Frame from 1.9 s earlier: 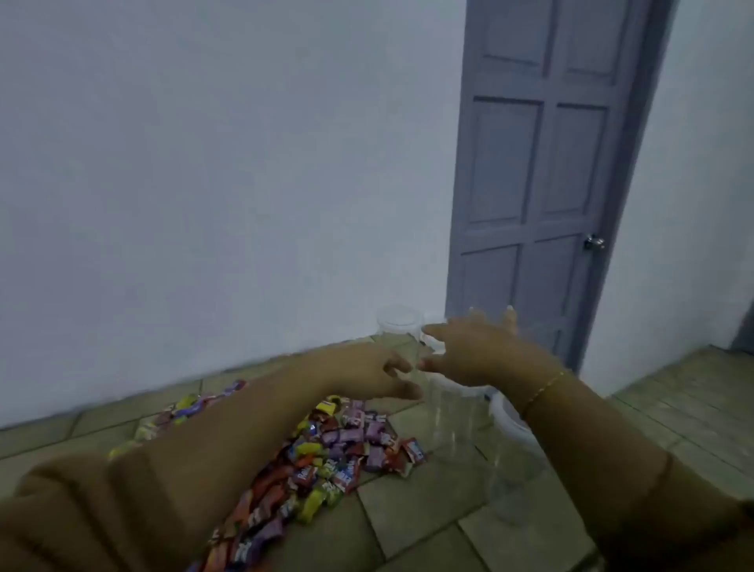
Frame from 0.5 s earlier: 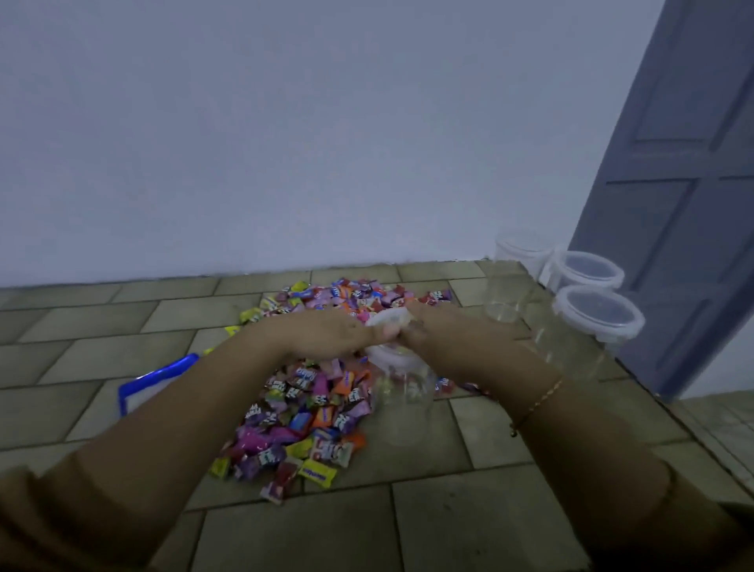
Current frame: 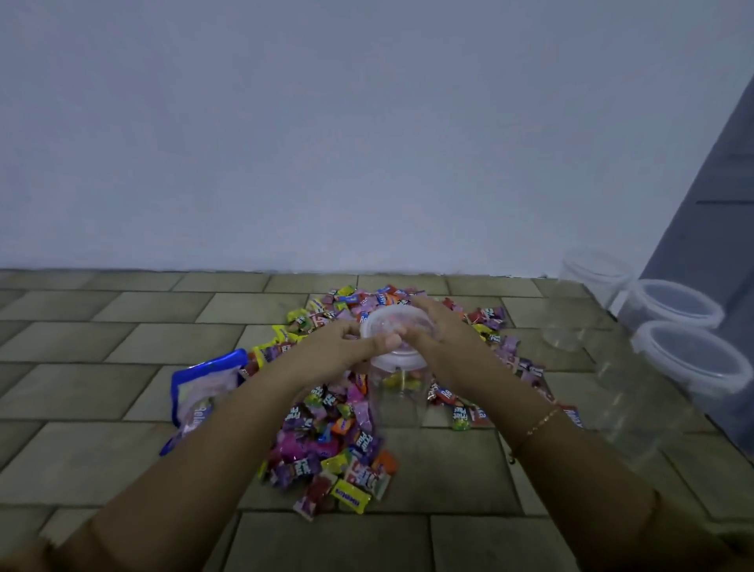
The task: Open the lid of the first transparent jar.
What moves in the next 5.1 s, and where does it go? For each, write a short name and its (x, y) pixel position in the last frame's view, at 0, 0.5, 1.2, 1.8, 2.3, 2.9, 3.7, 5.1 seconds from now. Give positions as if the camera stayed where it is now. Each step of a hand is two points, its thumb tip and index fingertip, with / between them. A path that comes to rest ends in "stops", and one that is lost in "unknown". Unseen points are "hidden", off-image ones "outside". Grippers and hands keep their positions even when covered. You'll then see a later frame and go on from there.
round clip-on jar lid: (398, 328) (402, 324) (407, 322) (400, 325) (399, 325) (402, 327) (383, 307) (441, 447)
left hand: (404, 336)/(380, 347) (404, 320)/(385, 345) (377, 304)/(383, 347) (426, 386)/(391, 327) (423, 384)/(386, 326) (423, 388)/(384, 329) (419, 381)/(397, 347) (360, 450)/(350, 406)
right hand: (394, 321)/(408, 290) (420, 313)/(445, 351) (402, 319)/(409, 321) (416, 291)/(411, 331) (412, 297)/(414, 336) (406, 289)/(403, 307) (353, 328)/(372, 270) (375, 476)/(375, 425)

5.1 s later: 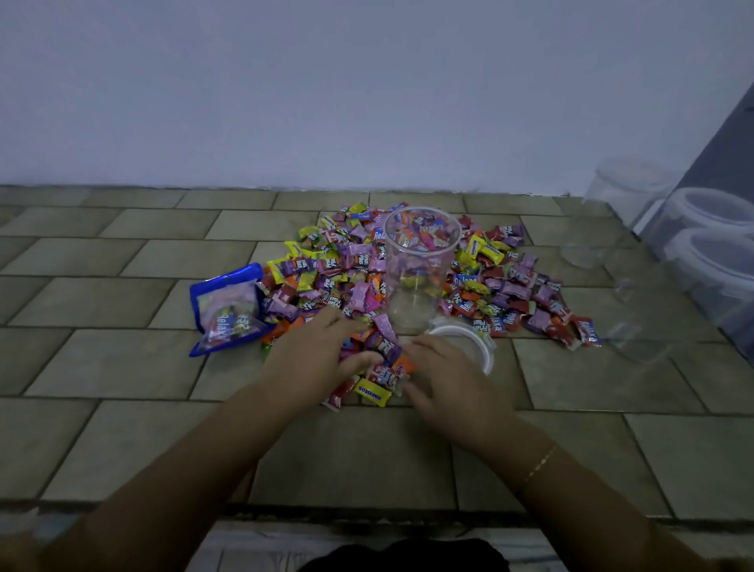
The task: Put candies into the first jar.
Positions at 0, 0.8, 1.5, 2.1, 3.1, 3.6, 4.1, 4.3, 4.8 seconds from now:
handful of wrapped candies: hidden (338, 366) (336, 343) (338, 211) (397, 200) (401, 206) (397, 211) (401, 215) hidden
handful of wrapped candies: hidden (380, 368) (403, 329) (461, 201) (442, 205) (445, 224) hidden hidden hidden
left hand: (382, 353)/(370, 315) (378, 381)/(358, 347) (352, 347)/(354, 329) (367, 215)/(356, 201) (424, 200)/(413, 183) (421, 208)/(412, 189) (422, 208)/(405, 196) (423, 215)/(407, 201) (380, 239)/(373, 237)
right hand: (397, 375)/(395, 331) (384, 371)/(370, 341) (393, 329)/(395, 328) (444, 206)/(452, 203) (438, 195)/(429, 172) (435, 215)/(427, 196) (445, 209)/(438, 196) (445, 210)/(439, 196) (479, 267)/(475, 258)

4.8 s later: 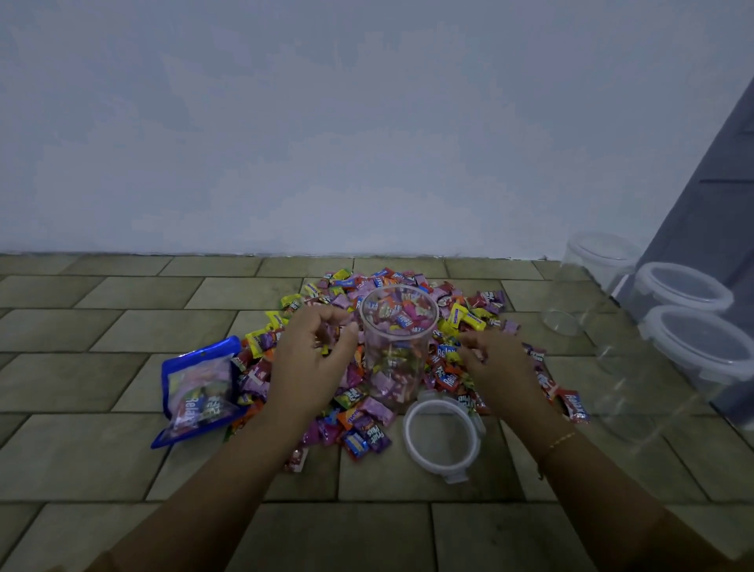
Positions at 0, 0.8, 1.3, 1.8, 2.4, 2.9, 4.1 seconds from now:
handful of wrapped candies: hidden (472, 396) (480, 385) (463, 291) (416, 320) hidden hidden
handful of wrapped candies: (336, 427) (344, 437) (339, 443) (339, 432) (327, 415) (308, 317) (377, 312)
left hand: (356, 322)/(350, 319) (377, 437)/(369, 400) (341, 457)/(372, 393) (341, 424)/(359, 394) (330, 413)/(338, 384) (317, 327)/(312, 304) (386, 298)/(386, 287)
right hand: (460, 342)/(456, 331) (457, 409)/(448, 375) (473, 388)/(464, 375) (434, 291)/(442, 263) (391, 320)/(398, 272) (382, 348)/(415, 274) (378, 347)/(431, 270)

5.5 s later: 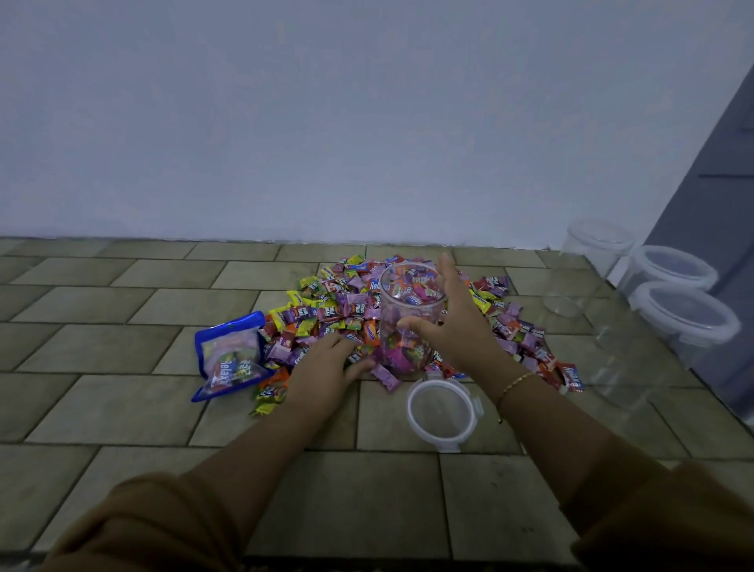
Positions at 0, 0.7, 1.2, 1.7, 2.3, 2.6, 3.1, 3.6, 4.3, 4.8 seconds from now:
handful of wrapped candies: (349, 356) (345, 230) (368, 226) (370, 224) (385, 231) (378, 236) hidden hidden hidden hidden
handful of wrapped candies: hidden hidden hidden hidden hidden hidden hidden (456, 360) (453, 351) (479, 278)
left hand: (372, 359)/(359, 345) (345, 201)/(358, 224) (359, 192)/(378, 211) (376, 198)/(386, 224) (402, 214)/(410, 235) (394, 222)/(398, 247) (416, 256)/(414, 269) (440, 334)/(389, 269) (429, 342)/(397, 290) (429, 339)/(402, 293)
right hand: (396, 318)/(441, 253) (397, 316)/(435, 253) (397, 316)/(434, 252) (396, 314)/(436, 251) (395, 314)/(435, 251) (395, 315)/(435, 252) (397, 316)/(435, 255) (466, 312)/(491, 287) (463, 355)/(442, 330) (470, 276)/(459, 264)

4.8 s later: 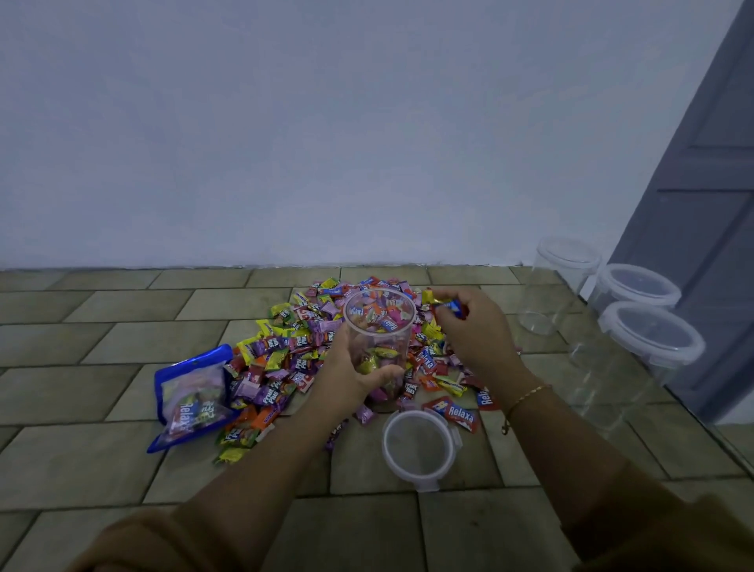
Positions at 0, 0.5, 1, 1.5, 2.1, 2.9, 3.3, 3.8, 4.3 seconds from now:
handful of wrapped candies: (449, 308) (407, 306) (388, 319) hidden hidden hidden hidden hidden hidden
handful of wrapped candies: hidden hidden hidden (454, 411) (436, 398) (445, 386) (456, 348) (414, 271) (402, 298)
right hand: (442, 303)/(431, 290) (413, 295)/(390, 279) (391, 307)/(372, 285) (438, 342)/(428, 319) (410, 402)/(417, 367) (433, 396)/(425, 373) (450, 327)/(450, 318) (419, 258)/(413, 246) (395, 282)/(386, 278)

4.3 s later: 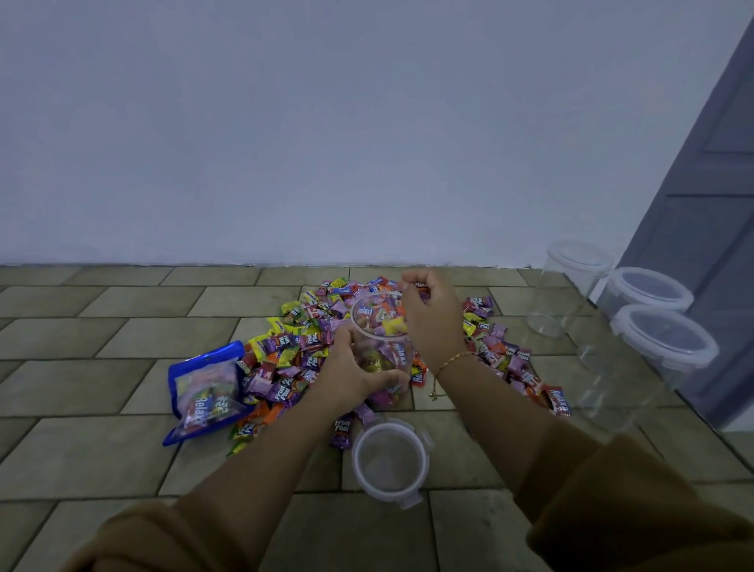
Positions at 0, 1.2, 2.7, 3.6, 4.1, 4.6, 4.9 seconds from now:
handful of wrapped candies: hidden (490, 388) (418, 269) (396, 317) hidden hidden hidden
handful of wrapped candies: hidden hidden hidden (547, 391) (547, 391) (519, 372) (511, 377)
right hand: (408, 282)/(400, 277) (435, 393)/(475, 357) (397, 248)/(402, 250) (375, 295)/(371, 301) (427, 316)/(436, 303) (485, 372)/(518, 345) (490, 376)/(510, 356)

